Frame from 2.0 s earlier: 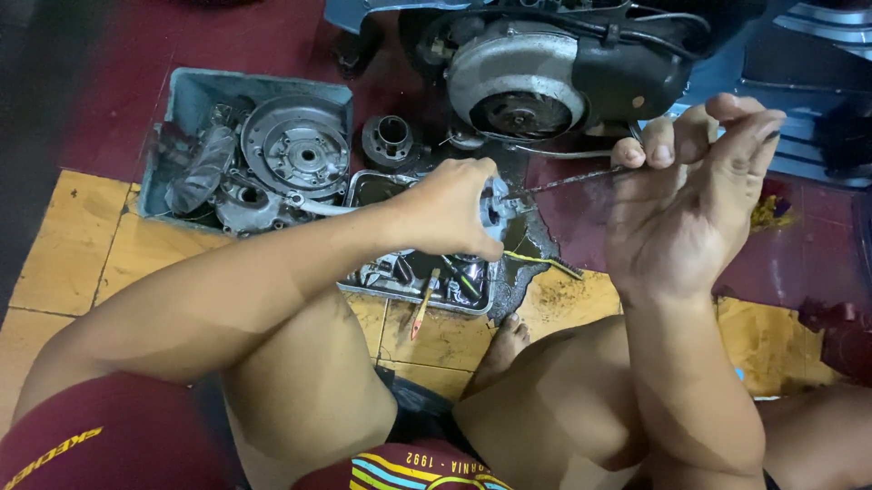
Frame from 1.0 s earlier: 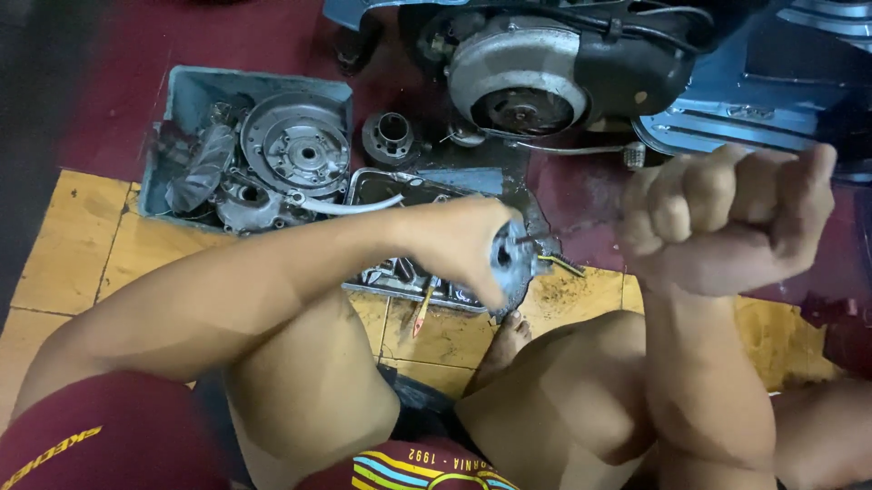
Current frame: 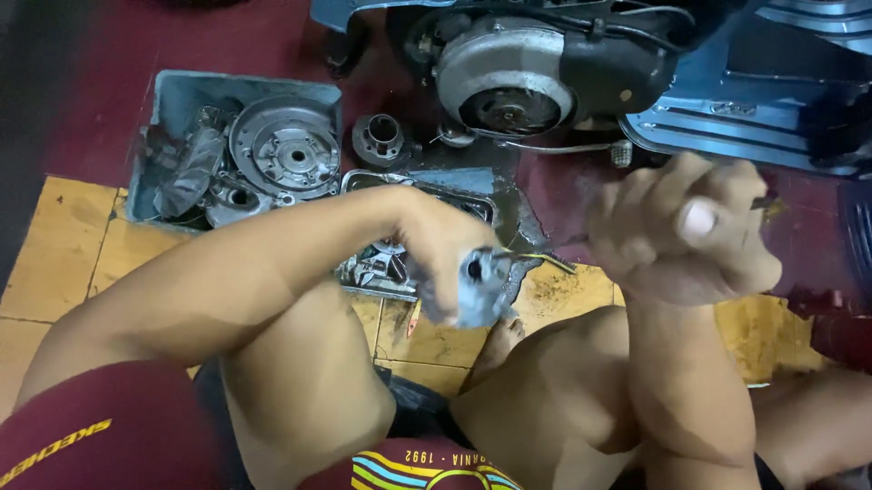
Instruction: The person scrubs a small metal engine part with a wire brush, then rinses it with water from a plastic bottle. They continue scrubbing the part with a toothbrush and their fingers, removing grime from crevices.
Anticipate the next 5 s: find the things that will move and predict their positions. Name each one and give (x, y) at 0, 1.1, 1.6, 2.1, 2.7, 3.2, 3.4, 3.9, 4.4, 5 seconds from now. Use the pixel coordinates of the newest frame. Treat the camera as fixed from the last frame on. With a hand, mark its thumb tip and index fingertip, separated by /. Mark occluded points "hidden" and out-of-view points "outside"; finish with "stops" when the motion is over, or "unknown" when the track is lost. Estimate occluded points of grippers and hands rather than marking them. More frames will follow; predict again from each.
small metal carburetor: (478, 283) (505, 205) (496, 211) (478, 206) (477, 208) (484, 215) (486, 231) (467, 227) (466, 227) (452, 188)
long thin screwdriver: (593, 238) (651, 148) hidden hidden hidden hidden hidden hidden (568, 168) (443, 248)
left hand: (451, 318)/(464, 297) (508, 254)/(499, 191) (495, 261)/(495, 204) (481, 251)/(475, 196) (472, 249)/(489, 192) (476, 262)/(495, 202) (472, 273)/(492, 216) (457, 266)/(469, 217) (459, 267)/(470, 219) (458, 239)/(457, 180)
right hand: (685, 223)/(720, 223) (730, 102)/(675, 185) (532, 204)/(554, 184) (487, 221)/(481, 173) (475, 228)/(481, 186) (481, 227)/(490, 205) (494, 236)/(503, 226) (521, 223)/(526, 192) (585, 136)/(552, 141) (453, 234)/(451, 235)

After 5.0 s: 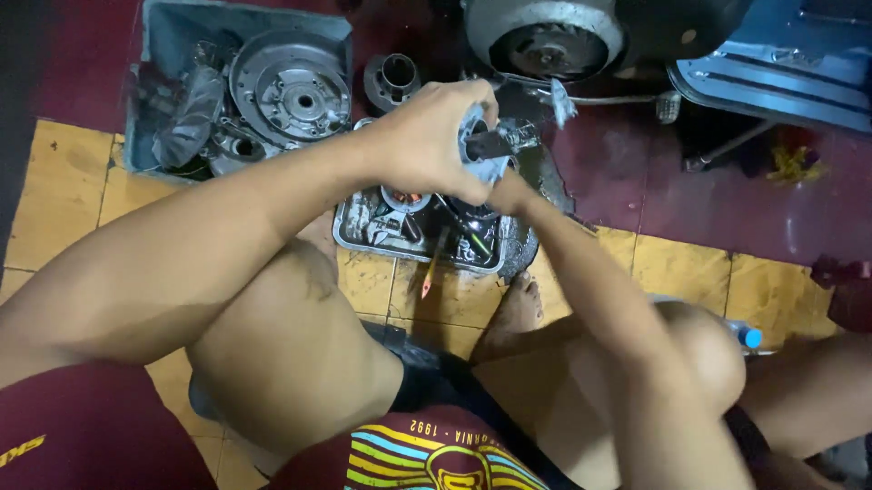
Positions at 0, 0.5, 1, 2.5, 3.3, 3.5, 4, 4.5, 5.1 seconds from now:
small metal carburetor: (485, 144) (476, 153) (477, 152) (549, 162) (534, 148) (530, 147) (503, 109) (458, 32) (461, 34)
long thin screwdriver: (473, 210) (417, 238) (399, 276) (415, 254) stops
plastic bottle with blue cap: (708, 324) (708, 324) (708, 324) (706, 322) (711, 322) (707, 311) (781, 209) (772, 171) (758, 115)
left hand: (490, 202)/(491, 135) (474, 204)/(481, 142) (474, 203)/(481, 138) (545, 203)/(552, 147) (533, 192)/(539, 135) (526, 194)/(531, 133) (503, 157)/(503, 92) (483, 79)/(447, 8) (486, 89)/(453, 22)
right hand: (472, 193)/(470, 193) (429, 270)/(425, 263) (407, 284)/(404, 266) (697, 315)/(733, 314) (713, 287)/(750, 284) (719, 282)/(758, 281) outside unknown

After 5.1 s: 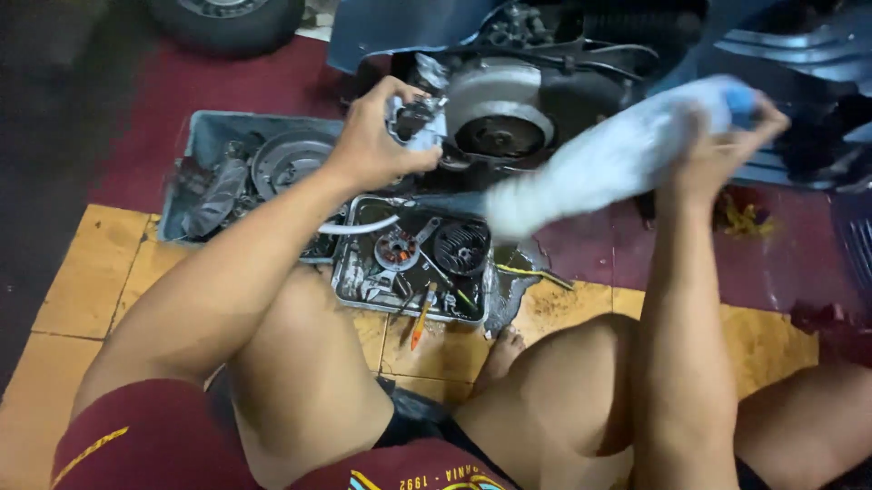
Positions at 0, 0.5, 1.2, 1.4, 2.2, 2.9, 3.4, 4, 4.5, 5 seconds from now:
small metal carburetor: (416, 120) (420, 119) (426, 116) (428, 114) (414, 113) (410, 115) (416, 114) (423, 108) (422, 110) (436, 119)
plastic bottle with blue cap: (613, 157) (655, 135) (773, 98) (640, 149) (623, 149) (705, 86) (648, 132) (579, 168) (626, 138) (633, 133)
left hand: (437, 155)/(409, 112) (439, 153)/(413, 110) (445, 152)/(421, 108) (446, 146)/(421, 103) (438, 141)/(414, 97) (433, 141)/(406, 100) (439, 142)/(412, 99) (446, 138)/(421, 100) (444, 137)/(420, 108) (462, 150)/(440, 119)
right hand: (691, 115)/(762, 107) (758, 123)/(772, 124) (785, 156)/(769, 133) (752, 116)/(769, 103) (762, 117)/(772, 105) (767, 129)/(748, 107) (704, 104)/(771, 100) (624, 134)/(713, 129) (752, 105)/(794, 106) (765, 112)/(775, 103)

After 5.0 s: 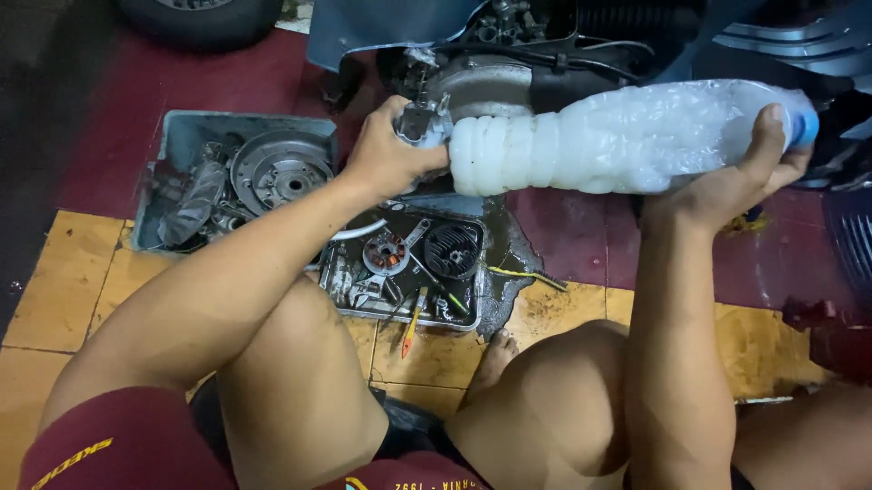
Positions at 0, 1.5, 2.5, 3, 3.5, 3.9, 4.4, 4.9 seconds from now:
small metal carburetor: (421, 122) (438, 240) (436, 247) (437, 249) (435, 257) (435, 257) (442, 240) (437, 251)
plastic bottle with blue cap: (629, 137) (558, 258) (546, 257) (546, 263) (566, 263) (565, 261) (549, 240) (550, 261)
left hand: (448, 155)/(425, 122) (417, 265)/(438, 225) (412, 274)/(443, 232) (413, 277)/(442, 236) (411, 284)/(443, 242) (413, 284)/(449, 240) (422, 272)/(444, 226) (416, 280)/(445, 235)
right hand: (771, 119)/(780, 108) (513, 275)/(524, 234) (523, 272)/(528, 235) (523, 281)/(526, 246) (534, 270)/(531, 253) (539, 266)/(522, 247) (530, 251)/(589, 250) (541, 264)/(540, 255)

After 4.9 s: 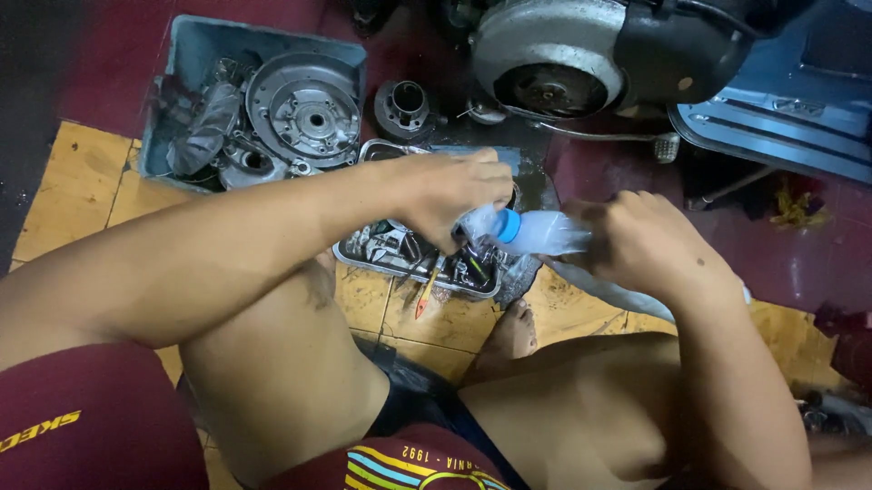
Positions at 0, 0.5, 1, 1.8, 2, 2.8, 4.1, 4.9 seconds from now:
small metal carburetor: (476, 226) (472, 226) (497, 194) (541, 116) (545, 114) (544, 142) (514, 222) (523, 214)
plastic bottle with blue cap: (613, 261) (626, 263) (638, 217) (683, 254) (674, 261) (713, 294) stops
left hand: (447, 255)/(488, 210) (437, 241)/(495, 210) (485, 236)/(518, 183) (577, 142)/(568, 117) (581, 139)/(573, 111) (549, 195)/(561, 119) (517, 270)/(536, 204) (524, 261)/(535, 207)
right hand: (592, 255)/(592, 244) (571, 265)/(586, 249) (621, 213)/(614, 195) (698, 234)/(718, 228) (687, 248)/(719, 245) (689, 150)/(699, 133) (522, 259)/(527, 221) (531, 235)/(527, 194)

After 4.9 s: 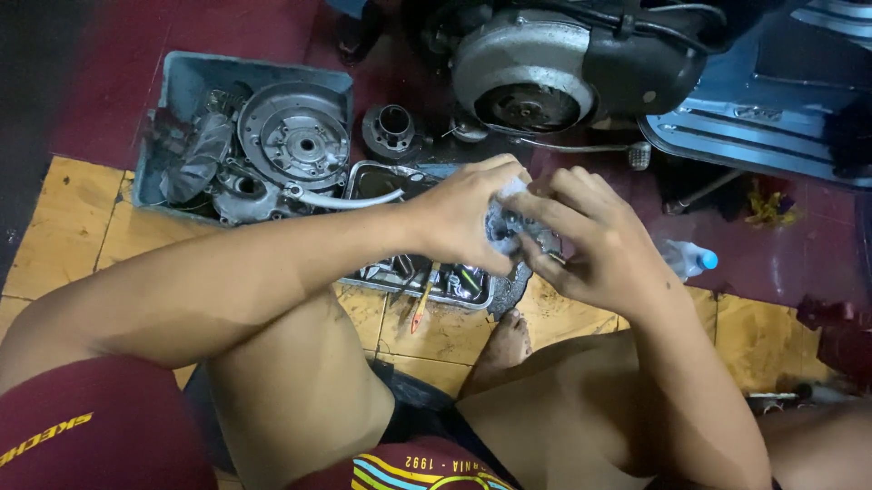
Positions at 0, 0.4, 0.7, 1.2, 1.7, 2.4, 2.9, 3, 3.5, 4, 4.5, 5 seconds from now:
small metal carburetor: (507, 219) (518, 231) (524, 219) (532, 212) (516, 207) (509, 200) (510, 203) stops
left hand: (510, 264)/(517, 212) (509, 272)/(524, 217) (503, 252)/(527, 201) (503, 219)/(539, 184) (538, 251)/(527, 180) (518, 240)/(522, 173) (515, 240)/(522, 178) (516, 242)/(523, 179) (518, 240)/(526, 178) (514, 247)/(521, 185) (507, 251)/(518, 194) (509, 247)/(523, 187)
right hand: (515, 237)/(508, 199) (528, 243)/(520, 209) (523, 236)/(520, 214) (516, 237)/(537, 226) (525, 235)/(527, 206) (528, 225)/(528, 196) (534, 220)/(530, 208) (531, 221)/(530, 210) (531, 223)/(529, 218) (522, 230)/(522, 209) (525, 235)/(515, 207) (528, 218)/(537, 190)

